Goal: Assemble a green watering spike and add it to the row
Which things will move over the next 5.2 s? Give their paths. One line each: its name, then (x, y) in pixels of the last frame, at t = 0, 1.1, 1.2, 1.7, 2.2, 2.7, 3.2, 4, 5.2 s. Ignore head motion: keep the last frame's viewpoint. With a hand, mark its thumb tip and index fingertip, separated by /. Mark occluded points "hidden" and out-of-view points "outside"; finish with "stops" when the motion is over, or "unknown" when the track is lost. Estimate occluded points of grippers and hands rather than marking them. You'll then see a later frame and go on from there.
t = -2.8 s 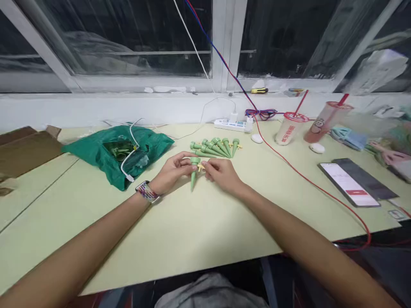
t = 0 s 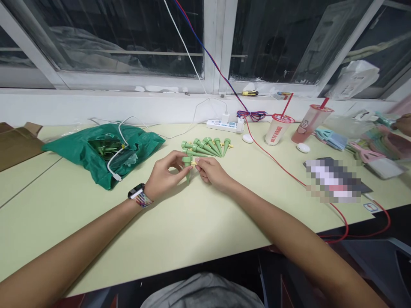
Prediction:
green watering spike: (187, 162) (186, 166) (186, 166) (191, 165) (186, 171) (186, 163) (187, 167) (190, 171) (190, 171)
left hand: (194, 169)/(189, 159) (195, 167)/(189, 155) (195, 167)/(189, 156) (187, 168)/(191, 151) (193, 170)/(193, 175) (195, 170)/(193, 171) (198, 167)/(197, 173) (201, 169)/(198, 177) (200, 169)/(197, 178)
right hand: (195, 158)/(199, 171) (195, 161)/(199, 171) (194, 158)/(200, 170) (195, 160)/(201, 170) (193, 166)/(196, 170) (193, 163)/(201, 169) (193, 158)/(199, 170) (195, 160)/(198, 174) (192, 160)/(194, 164)

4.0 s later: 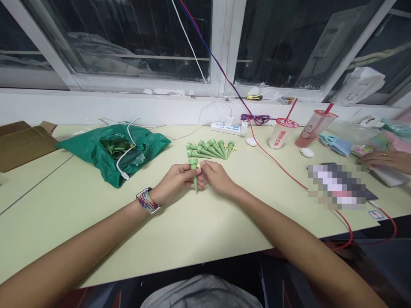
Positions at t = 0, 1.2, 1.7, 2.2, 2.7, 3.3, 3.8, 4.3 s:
green watering spike: (195, 172) (195, 171) (195, 171) (236, 143) (238, 150) stops
small yellow valve: (199, 165) (201, 164) (222, 156) (236, 150) (246, 147) (245, 146) hidden hidden
right hand: (200, 161)/(203, 175) (198, 161)/(199, 165) (193, 166)/(194, 162) (238, 136)/(238, 137) (242, 148)/(243, 143) (241, 149)/(242, 145) (240, 149)/(239, 147) (237, 152)/(235, 148)

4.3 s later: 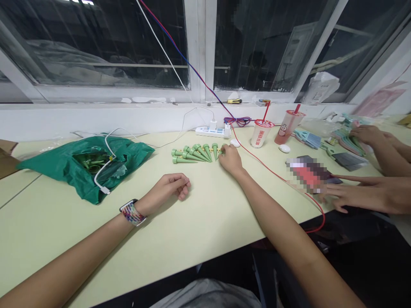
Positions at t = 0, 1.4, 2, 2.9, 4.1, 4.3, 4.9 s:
left hand: (192, 179)/(190, 188) (180, 174)/(185, 169) (179, 173)/(181, 159) (177, 174)/(179, 161) (176, 179)/(168, 182) stops
right hand: (223, 155)/(220, 151) (212, 157)/(213, 148) (204, 162)/(200, 155) (194, 171)/(188, 171) (197, 172)/(201, 179) stops

